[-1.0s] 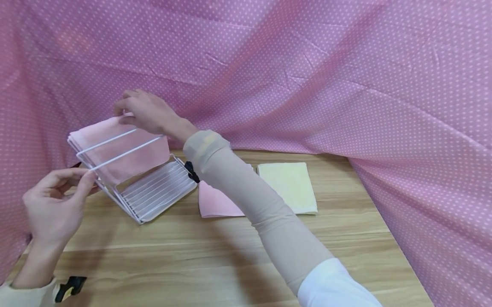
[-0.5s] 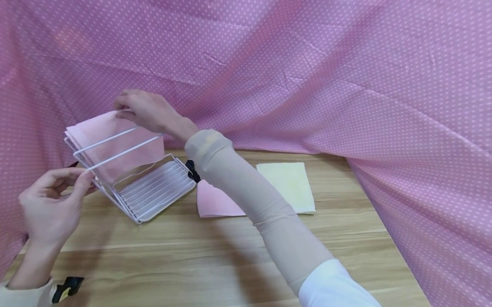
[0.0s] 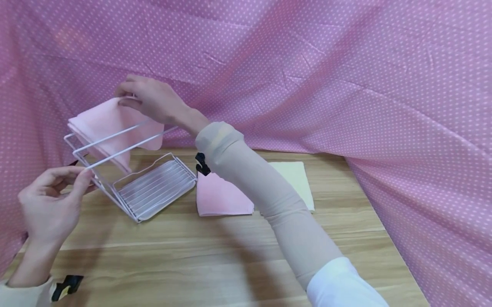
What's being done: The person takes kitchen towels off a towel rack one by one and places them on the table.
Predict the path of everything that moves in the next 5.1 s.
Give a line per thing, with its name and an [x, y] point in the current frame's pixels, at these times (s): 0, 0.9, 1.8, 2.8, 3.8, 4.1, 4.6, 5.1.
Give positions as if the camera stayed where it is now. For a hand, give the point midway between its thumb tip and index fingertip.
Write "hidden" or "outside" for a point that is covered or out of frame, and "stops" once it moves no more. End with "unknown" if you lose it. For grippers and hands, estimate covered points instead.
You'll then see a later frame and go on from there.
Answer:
pink folded towel: [114, 130] [117, 107] [172, 90] [253, 124] [306, 166] [317, 175] [330, 184] [343, 193]
right hand: [116, 103] [128, 80] [184, 53] [263, 92] [318, 143] [330, 153] [343, 167] [356, 176]

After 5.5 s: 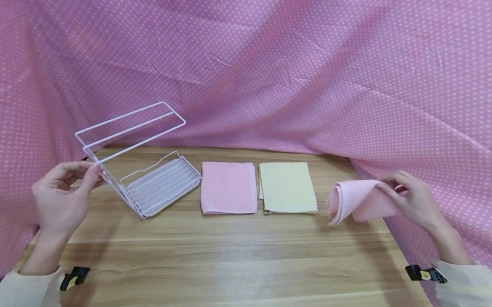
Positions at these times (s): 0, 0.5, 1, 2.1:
pink folded towel: [361, 200] [362, 208] [356, 204] [346, 193]
right hand: [374, 185] [372, 193] [362, 183] [341, 167]

